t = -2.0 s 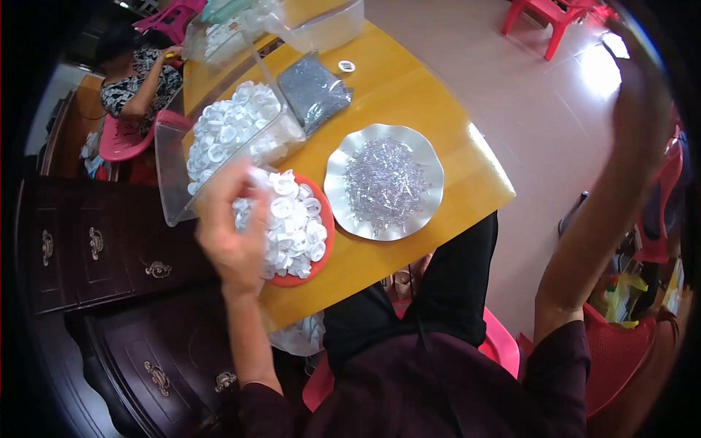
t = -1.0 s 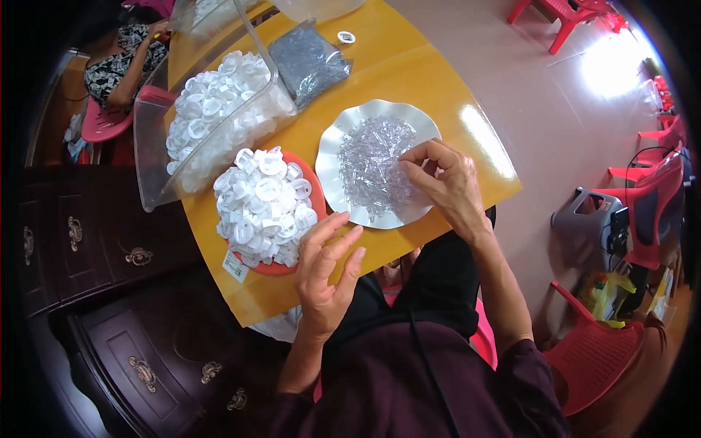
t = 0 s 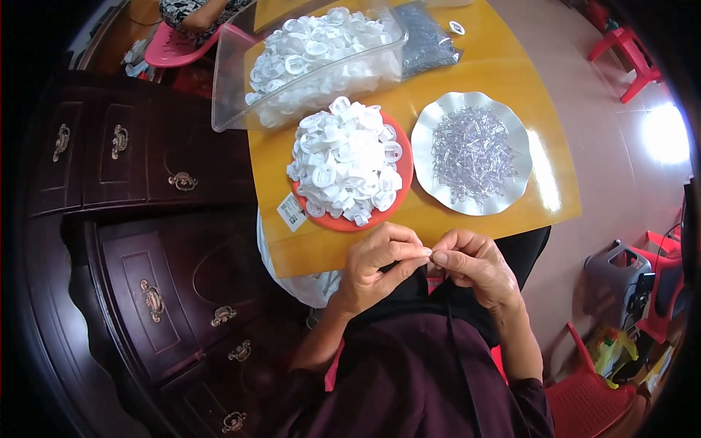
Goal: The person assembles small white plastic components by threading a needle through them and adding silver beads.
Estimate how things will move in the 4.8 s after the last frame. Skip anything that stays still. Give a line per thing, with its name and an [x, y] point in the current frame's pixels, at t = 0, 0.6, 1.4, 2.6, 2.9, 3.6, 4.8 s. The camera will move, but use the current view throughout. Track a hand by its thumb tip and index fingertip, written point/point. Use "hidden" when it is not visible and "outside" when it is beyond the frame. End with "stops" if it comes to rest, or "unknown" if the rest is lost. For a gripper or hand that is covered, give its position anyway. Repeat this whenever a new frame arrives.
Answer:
white plastic component: [323, 175] [324, 174] [420, 244] [427, 248] [428, 249] [428, 250] [431, 255]
thin clear-tipped metal pin: [430, 255] [421, 244] [439, 255] [440, 254] [442, 255] stops
left hand: [422, 261]/[424, 254] [338, 187]/[318, 160] [414, 264]/[411, 227] [419, 266]/[421, 239] [422, 267]/[423, 240] [420, 268]/[420, 239] [423, 271]/[429, 246]
right hand: [438, 255]/[434, 257] [428, 247]/[429, 245] [447, 262]/[448, 255] [448, 258]/[448, 258] [449, 259]/[450, 259] [447, 264]/[451, 263] [454, 262]/[453, 260]

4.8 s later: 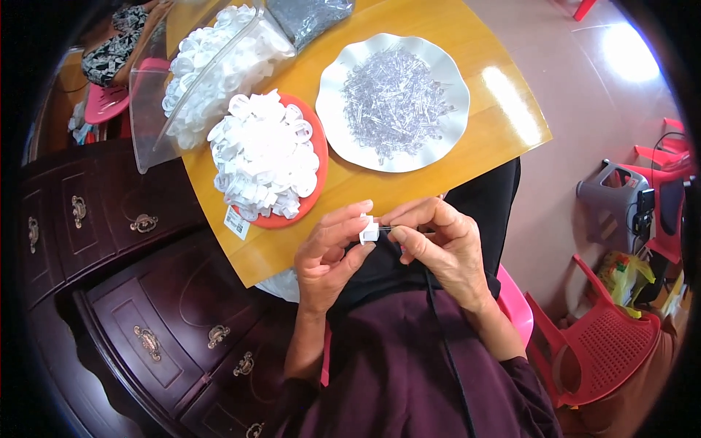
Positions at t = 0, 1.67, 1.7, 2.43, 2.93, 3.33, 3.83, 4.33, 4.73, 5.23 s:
white plastic component: [369, 230] [408, 243] [397, 245] [164, 119] hidden hidden hidden hidden hidden hidden
thin clear-tipped metal pin: [386, 229] [421, 242] [408, 244] hidden hidden hidden hidden hidden hidden hidden
thin clear-tipped metal pin: hidden hidden hidden hidden hidden hidden hidden hidden [415, 93] [382, 149]
left hand: [372, 248]/[364, 220] [394, 261]/[390, 235] [392, 263]/[390, 236] [187, 137]/[164, 110] [281, 169]/[278, 144] [229, 149]/[221, 129] [199, 168]/[193, 156] [222, 140]/[213, 129] [218, 140]/[216, 131] [303, 189]/[311, 176]
right hand: [397, 231]/[397, 229] [434, 306]/[421, 296] [452, 362]/[427, 355] unknown

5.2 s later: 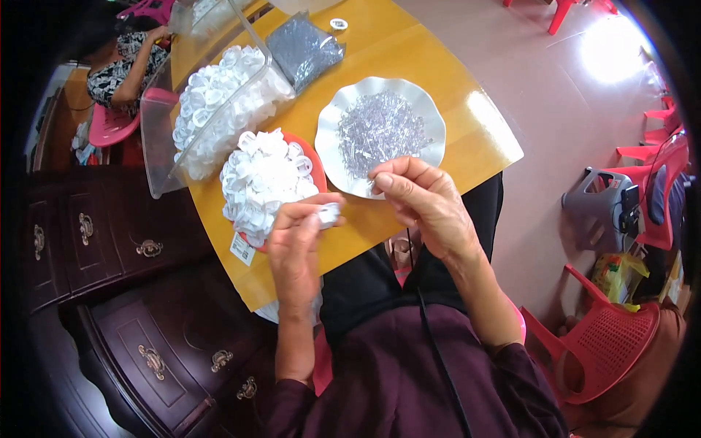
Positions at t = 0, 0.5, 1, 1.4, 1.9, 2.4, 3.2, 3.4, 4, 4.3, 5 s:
white plastic component: [328, 215] [360, 223] [357, 227] [359, 225] [342, 233] [346, 236] [354, 239] [359, 241] [374, 253] [373, 245] hidden
thin clear-tipped metal pin: [371, 180] [364, 202] [359, 217] [374, 230] [360, 239] [363, 239] [368, 242] [371, 243] [383, 254] [381, 248] hidden
left hand: [306, 216]/[312, 205] [346, 222]/[352, 208] [343, 221]/[347, 214] [343, 230]/[344, 223] [336, 245]/[329, 220] [343, 250]/[333, 217] [354, 258]/[343, 226] [359, 258]/[349, 227] [376, 272]/[369, 246] [368, 261]/[366, 232] [266, 175]/[263, 153]
right hand: [385, 173]/[375, 175] [372, 199]/[371, 204] [371, 221]/[376, 213] [380, 238]/[382, 232] [370, 244]/[375, 240] [370, 244]/[372, 243] [377, 245]/[382, 244] [378, 244]/[384, 244] [388, 253]/[393, 254] [387, 245]/[388, 244] [387, 102]/[388, 93]

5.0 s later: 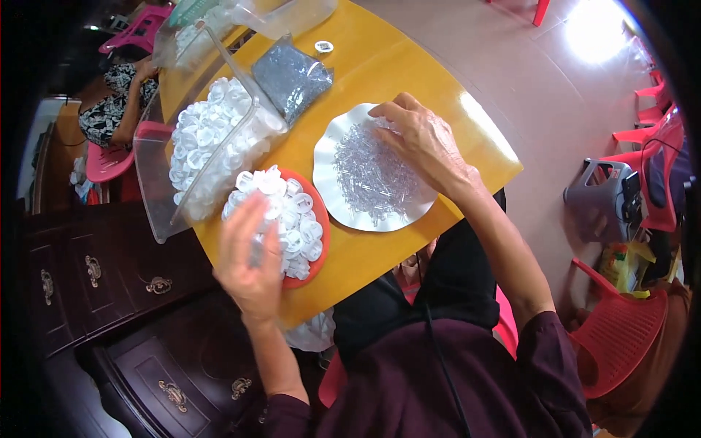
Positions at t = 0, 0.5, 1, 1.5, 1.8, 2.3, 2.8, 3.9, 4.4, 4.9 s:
white plastic component: hidden hidden hidden hidden hidden hidden hidden [320, 280] [347, 274] [359, 275]
thin clear-tipped metal pin: hidden hidden [397, 138] [383, 162] [382, 169] [395, 170] [388, 248] [342, 287] [362, 283] [369, 285]
left hand: [269, 221]/[263, 200] [367, 217]/[366, 201] [376, 186]/[372, 166] [380, 181]/[373, 166] [375, 180]/[372, 171] [362, 183]/[356, 175] [377, 253]/[374, 251] [315, 286]/[304, 284] [344, 290]/[333, 283] [361, 290]/[343, 260]
right hand: [381, 131]/[381, 120] [384, 163]/[388, 157] [403, 147]/[402, 136] [395, 160]/[392, 153] [393, 168]/[389, 160] [406, 175]/[403, 159] [395, 247]/[392, 240] [356, 285]/[352, 281] [371, 284]/[368, 278] [374, 289]/[374, 282]

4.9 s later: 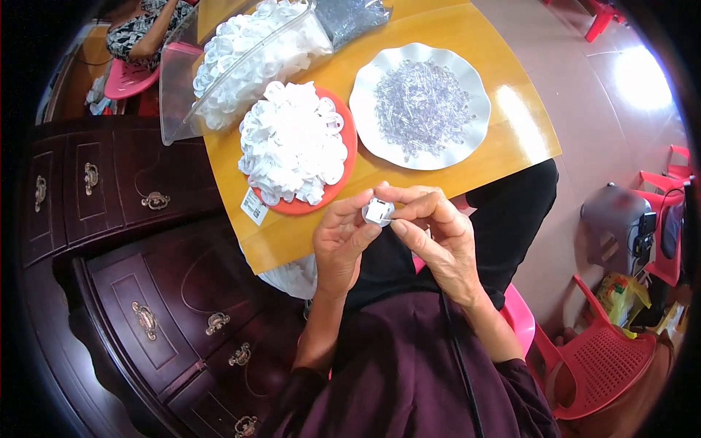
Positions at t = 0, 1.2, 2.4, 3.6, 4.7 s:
white plastic component: [378, 211] [373, 206] [397, 215] [398, 195] hidden
thin clear-tipped metal pin: [390, 221] [390, 213] [408, 212] [410, 198] hidden
left hand: [377, 229]/[365, 191] [382, 224]/[363, 200] [400, 231]/[394, 209] [388, 209]/[380, 184] [389, 198]/[391, 186]
right hand: [395, 227]/[397, 219] [398, 216]/[400, 212] [418, 211]/[415, 210] [425, 205]/[424, 201] [412, 174]/[417, 166]

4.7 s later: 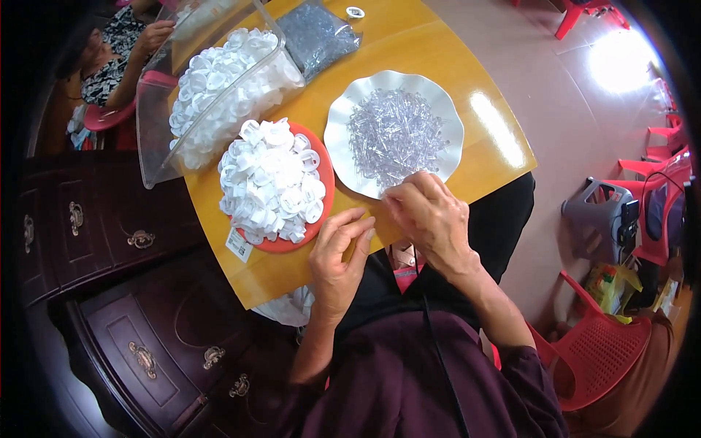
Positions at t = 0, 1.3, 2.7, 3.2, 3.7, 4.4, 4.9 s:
white plastic component: hidden [262, 205] [344, 255] [314, 247] [320, 249] [334, 248] [341, 250]
thin clear-tipped metal pin: hidden [378, 233] [357, 227] [337, 251] [337, 255] [350, 249] [358, 251]
left hand: [369, 230]/[370, 219] [276, 216]/[260, 205] [341, 267]/[332, 236] [315, 263]/[294, 224] [321, 267]/[305, 228] [335, 268]/[320, 231] [342, 271]/[330, 233]
right hand: [390, 204]/[394, 197] [387, 237]/[388, 235] [367, 237]/[368, 227] [349, 256]/[351, 245] [348, 264]/[346, 249] [362, 256]/[365, 246] [372, 255]/[376, 247]

